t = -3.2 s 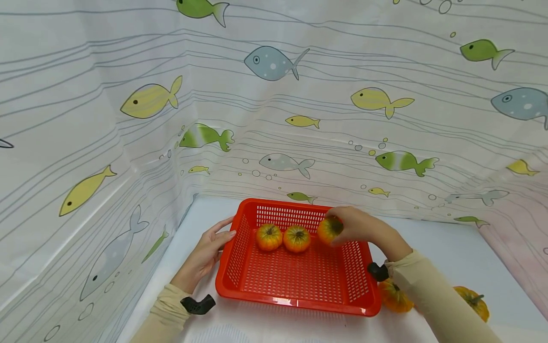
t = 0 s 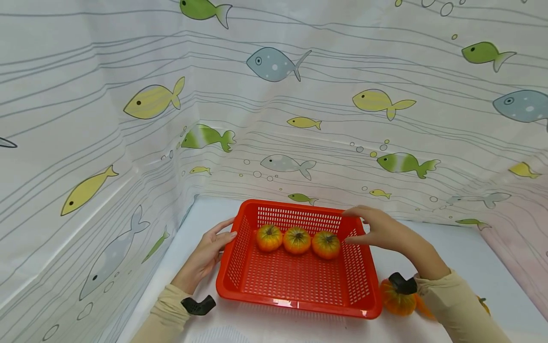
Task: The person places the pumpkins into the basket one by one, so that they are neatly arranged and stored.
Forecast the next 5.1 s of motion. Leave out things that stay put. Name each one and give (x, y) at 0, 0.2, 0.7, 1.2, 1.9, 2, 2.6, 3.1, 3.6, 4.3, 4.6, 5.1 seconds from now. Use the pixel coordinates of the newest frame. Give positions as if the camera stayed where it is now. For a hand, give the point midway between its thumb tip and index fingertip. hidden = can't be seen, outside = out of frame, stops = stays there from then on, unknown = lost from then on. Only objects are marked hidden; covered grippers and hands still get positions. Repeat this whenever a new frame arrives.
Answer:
small orange pumpkin: (398, 297) (398, 297) (398, 297) (398, 297) (398, 297) (398, 297) (398, 296) (397, 289) (399, 277) (399, 262) (394, 253) (377, 246)
right hand: (340, 230) (351, 230) (372, 240) (381, 271) (384, 290) (384, 291) (385, 293) (384, 287) (387, 276) (386, 260) (382, 252) (364, 247)

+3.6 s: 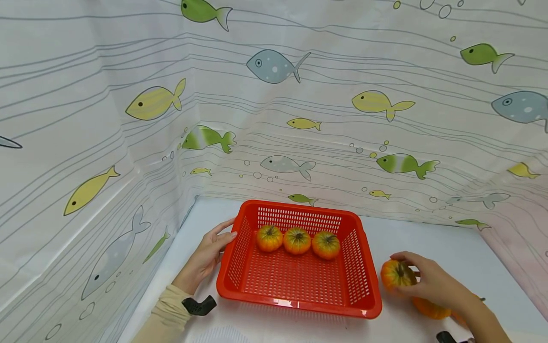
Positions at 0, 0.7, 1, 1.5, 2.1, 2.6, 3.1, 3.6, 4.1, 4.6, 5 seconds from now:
small orange pumpkin: (398, 277) (398, 262) (394, 253) (376, 246) (355, 244) (335, 245) (314, 249) (296, 255) (279, 264) (270, 269) (267, 271)
right hand: (387, 276) (386, 260) (381, 252) (364, 247) (344, 246) (323, 247) (302, 251) (283, 258) (267, 265) (258, 272) (256, 274)

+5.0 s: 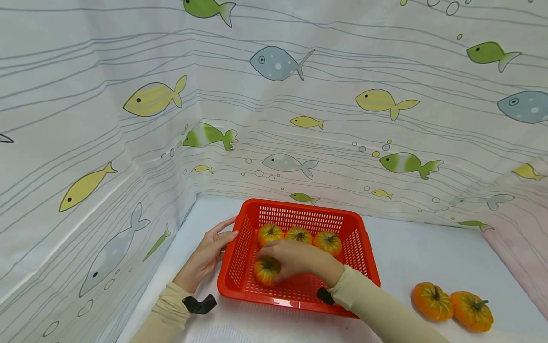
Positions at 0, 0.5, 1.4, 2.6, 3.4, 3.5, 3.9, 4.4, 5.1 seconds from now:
right hand: (257, 273) (256, 271) (273, 253) (317, 245) (358, 251) (362, 253) (381, 263) (400, 277) (415, 293)

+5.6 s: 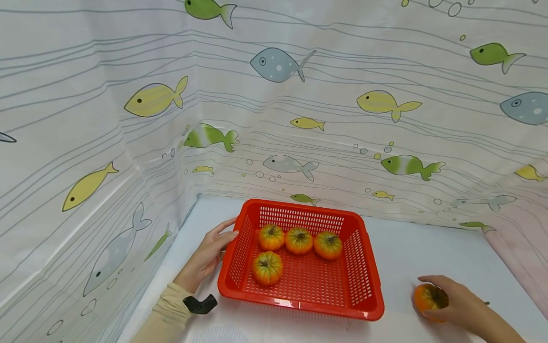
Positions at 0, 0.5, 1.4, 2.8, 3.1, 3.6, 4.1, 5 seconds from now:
small orange pumpkin: (432, 302) (428, 299) (414, 281) (369, 248) (352, 250) (331, 254) (316, 257) (298, 268)
right hand: (417, 298) (414, 297) (402, 281) (357, 251) (340, 253) (320, 259) (305, 262) (288, 272)

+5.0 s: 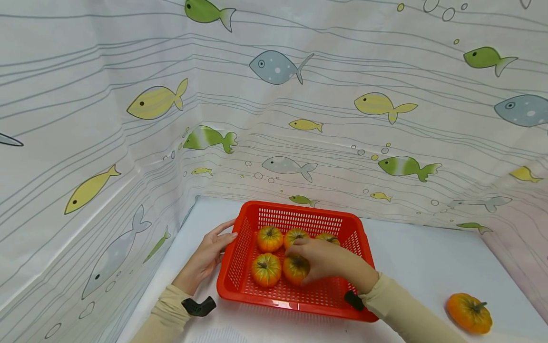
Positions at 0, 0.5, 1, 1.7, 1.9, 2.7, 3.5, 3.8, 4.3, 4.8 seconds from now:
right hand: (287, 273) (285, 277) (284, 278) (291, 268) (304, 259) (384, 259) (441, 290) (451, 295) (457, 308) (453, 304)

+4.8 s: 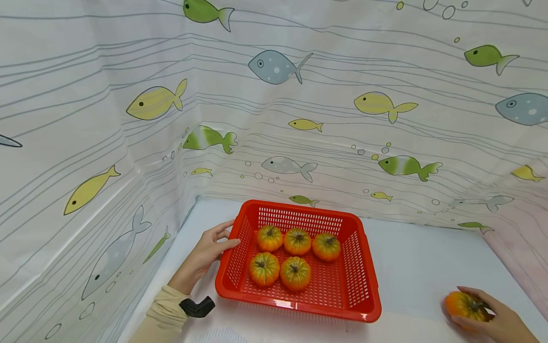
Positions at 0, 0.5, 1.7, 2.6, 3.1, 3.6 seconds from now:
small orange pumpkin: (467, 310) (447, 292) (382, 252) (333, 253) (323, 262) (325, 280)
right hand: (454, 304) (435, 286) (368, 253) (322, 258) (314, 266) (313, 278)

